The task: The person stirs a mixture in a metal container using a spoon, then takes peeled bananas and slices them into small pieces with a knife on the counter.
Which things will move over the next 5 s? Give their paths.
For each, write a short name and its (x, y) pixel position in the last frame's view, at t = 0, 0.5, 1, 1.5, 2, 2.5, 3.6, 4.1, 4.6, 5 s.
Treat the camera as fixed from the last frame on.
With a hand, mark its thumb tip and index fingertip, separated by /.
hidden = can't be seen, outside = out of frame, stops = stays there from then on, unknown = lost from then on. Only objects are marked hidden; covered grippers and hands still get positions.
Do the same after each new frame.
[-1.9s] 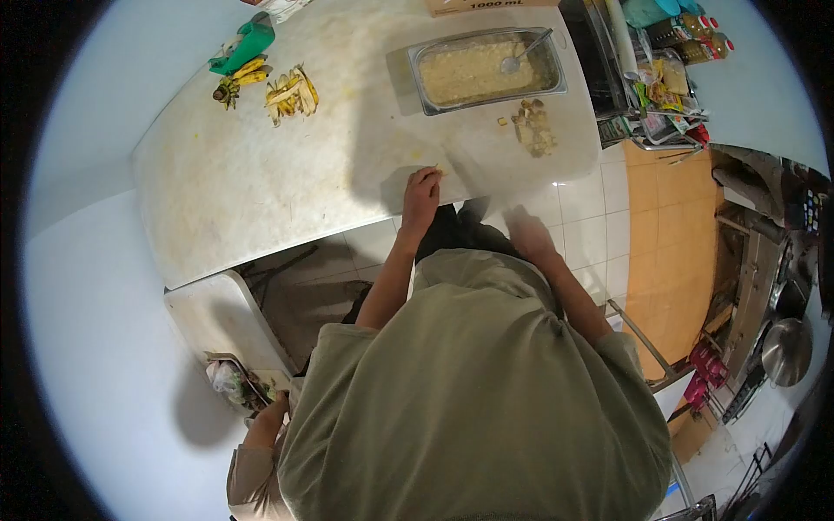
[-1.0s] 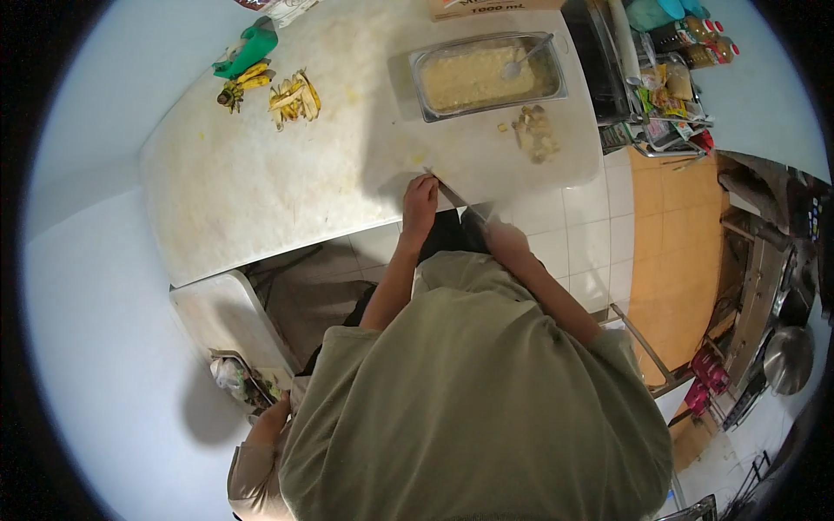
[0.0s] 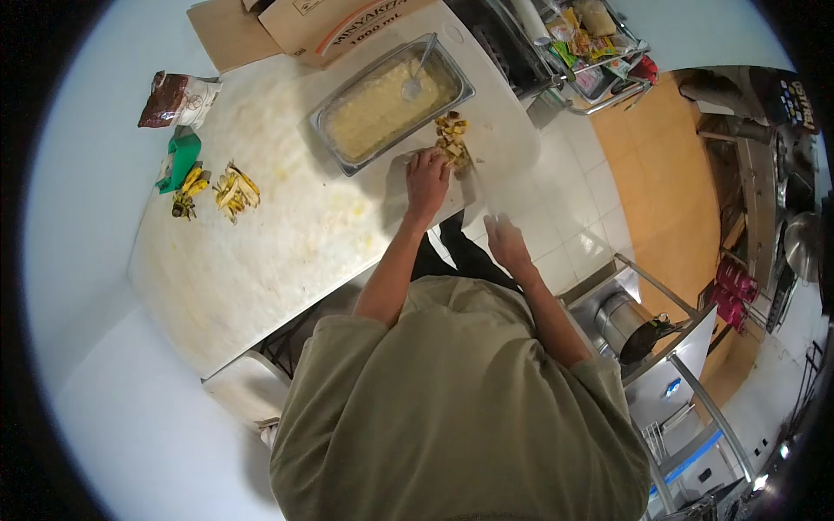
large kitchen knife: (480, 190) (478, 187) (480, 190) (488, 181) (505, 192) (526, 220) (523, 182) (481, 164) (502, 204) (497, 215)
pile of chopped banana peel: (452, 139) (447, 140) (459, 152) (446, 155) (453, 153) (446, 150) stops
long banana peel strip: hidden hidden hidden hidden hidden hidden hidden (230, 210) (348, 212) (401, 201)
left hand: (451, 169)/(445, 160) (462, 179)/(433, 141) (471, 182)/(456, 115) (469, 186)/(458, 143) (468, 171)/(442, 126) (473, 168)/(465, 140) (259, 196)/(254, 202) (230, 215)/(235, 209) (343, 238)/(346, 224) (396, 232)/(376, 221)
right hand: (487, 219)/(498, 227) (489, 209)/(500, 215) (482, 218)/(489, 226) (488, 201)/(496, 211) (503, 209)/(507, 224) (521, 239)/(521, 252) (522, 204)/(534, 206) (487, 198)/(493, 183) (503, 225)/(508, 219) (498, 238)/(502, 224)

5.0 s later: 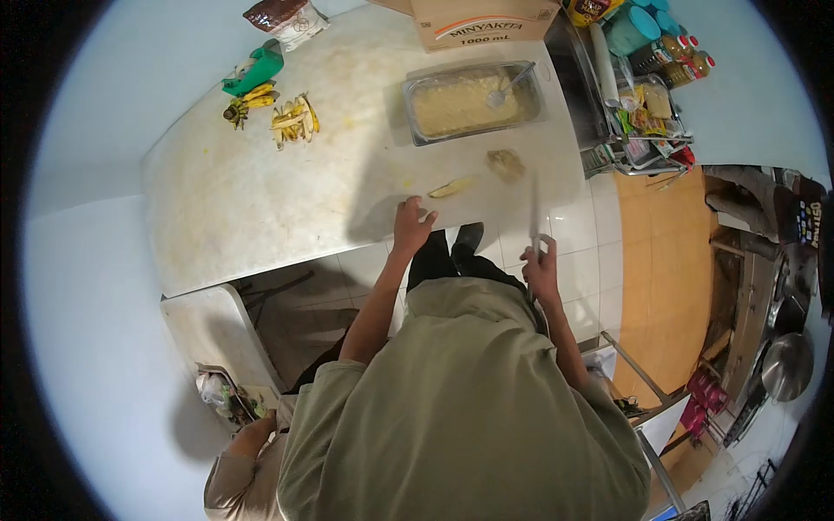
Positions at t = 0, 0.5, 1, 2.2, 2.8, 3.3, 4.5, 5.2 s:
large kitchen knife: (534, 228) (478, 212) (483, 208) (481, 210) (480, 216) (478, 211) (472, 214) (472, 220)
left hand: (435, 215)/(420, 198) (441, 198)/(443, 190) stops
right hand: (529, 248)/(534, 239) (497, 236)/(508, 242) (495, 233)/(506, 241) (490, 238)/(499, 243) (494, 243)/(502, 249) (491, 238)/(501, 243) (485, 240)/(495, 245) (483, 245)/(494, 251)

